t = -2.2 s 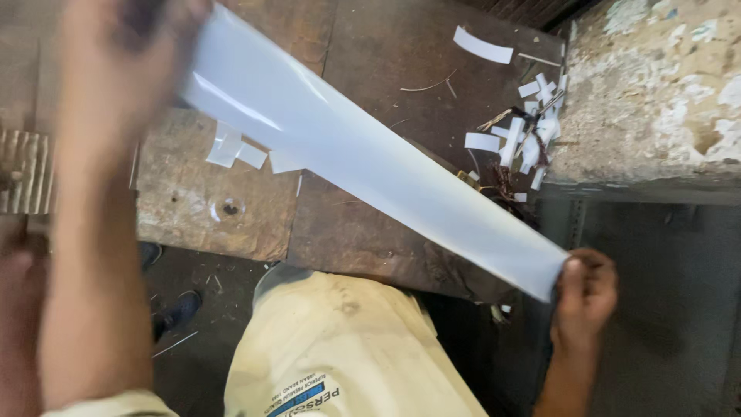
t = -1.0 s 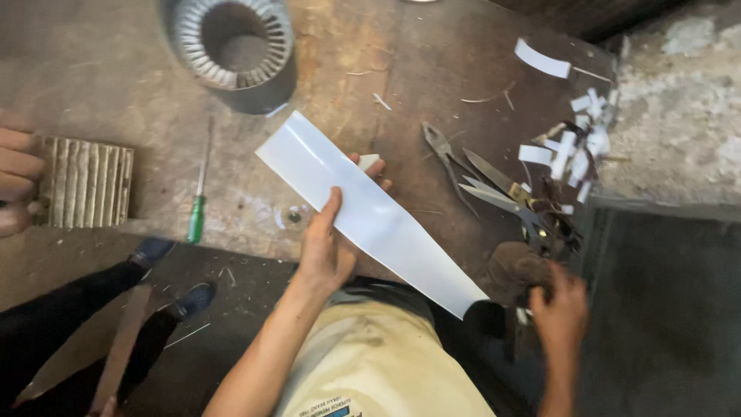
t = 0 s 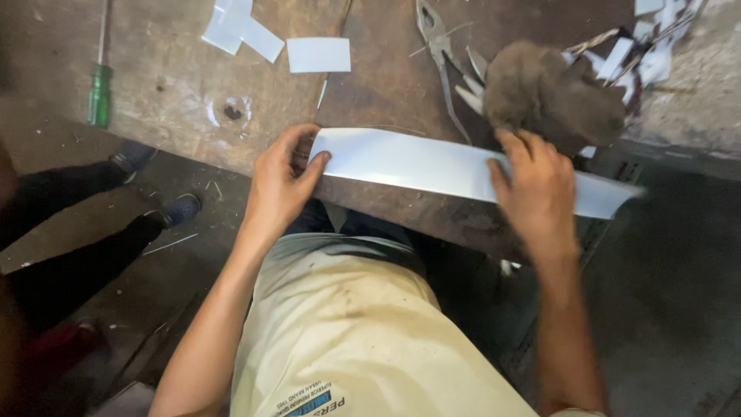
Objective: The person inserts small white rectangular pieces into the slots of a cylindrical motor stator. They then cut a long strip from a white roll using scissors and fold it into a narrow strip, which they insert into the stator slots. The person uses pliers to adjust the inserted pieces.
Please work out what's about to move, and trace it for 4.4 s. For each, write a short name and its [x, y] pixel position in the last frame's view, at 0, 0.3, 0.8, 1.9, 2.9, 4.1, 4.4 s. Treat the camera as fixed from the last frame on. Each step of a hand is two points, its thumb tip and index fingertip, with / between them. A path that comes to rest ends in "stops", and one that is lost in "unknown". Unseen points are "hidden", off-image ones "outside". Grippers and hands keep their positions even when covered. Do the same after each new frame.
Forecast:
long white plastic strip: [452, 169] [467, 166] [449, 171] [441, 170] [372, 154] [392, 173] [387, 170]
left hand: [331, 148]/[321, 120] [330, 146]/[314, 107] [330, 131]/[339, 114] [324, 123]/[335, 112] [328, 127]/[335, 110] [340, 135]/[355, 122] [334, 144]/[347, 132]
right hand: [488, 163]/[497, 136] [379, 146]/[378, 114] [366, 143]/[366, 124] [375, 136]/[372, 129] [370, 141]/[358, 133] [395, 156]/[389, 148] [394, 153]/[384, 147]

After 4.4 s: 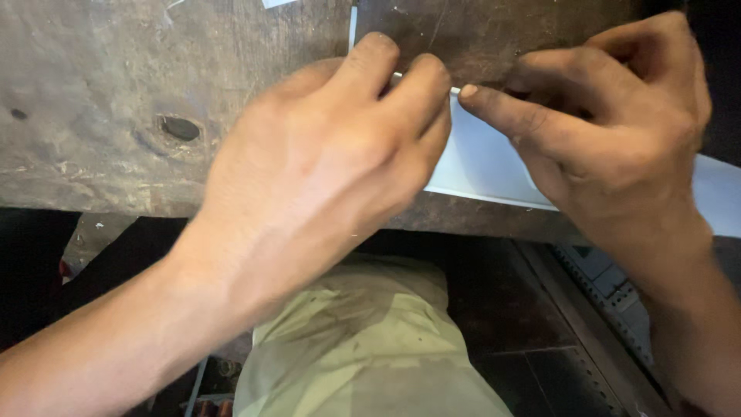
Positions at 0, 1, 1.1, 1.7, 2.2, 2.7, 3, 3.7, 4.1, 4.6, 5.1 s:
long white plastic strip: [504, 168] [557, 188] [559, 188] [553, 180] [508, 162] [503, 161] [512, 158] [515, 161] [509, 165] [509, 169] [479, 167]
left hand: [387, 135]/[411, 102] [469, 129]/[504, 90] [472, 135]/[506, 97] [457, 135]/[487, 98] [425, 129]/[454, 92] [425, 123]/[448, 87] [442, 122]/[477, 76] [461, 131]/[491, 82] [476, 129]/[503, 104] [469, 135]/[495, 105] [468, 141]/[500, 103]
right hand: [505, 111]/[484, 103] [536, 136]/[536, 115] [537, 135]/[538, 120] [537, 131]/[533, 118] [525, 127]/[511, 109] [506, 126]/[497, 116] [517, 125]/[519, 108] [537, 135]/[539, 119] [535, 140]/[539, 129] [547, 139]/[544, 128] [535, 142]/[541, 124]

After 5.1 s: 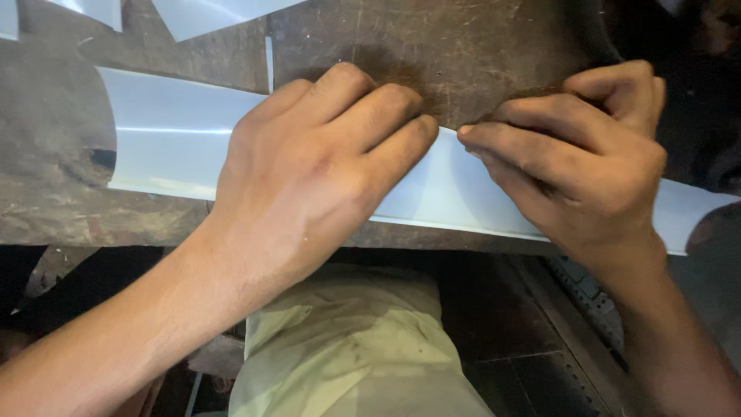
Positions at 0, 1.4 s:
long white plastic strip: [417, 180] [429, 198]
left hand: [395, 157]/[420, 119] [442, 162]/[472, 124]
right hand: [475, 152]/[477, 135] [504, 157]/[508, 144]

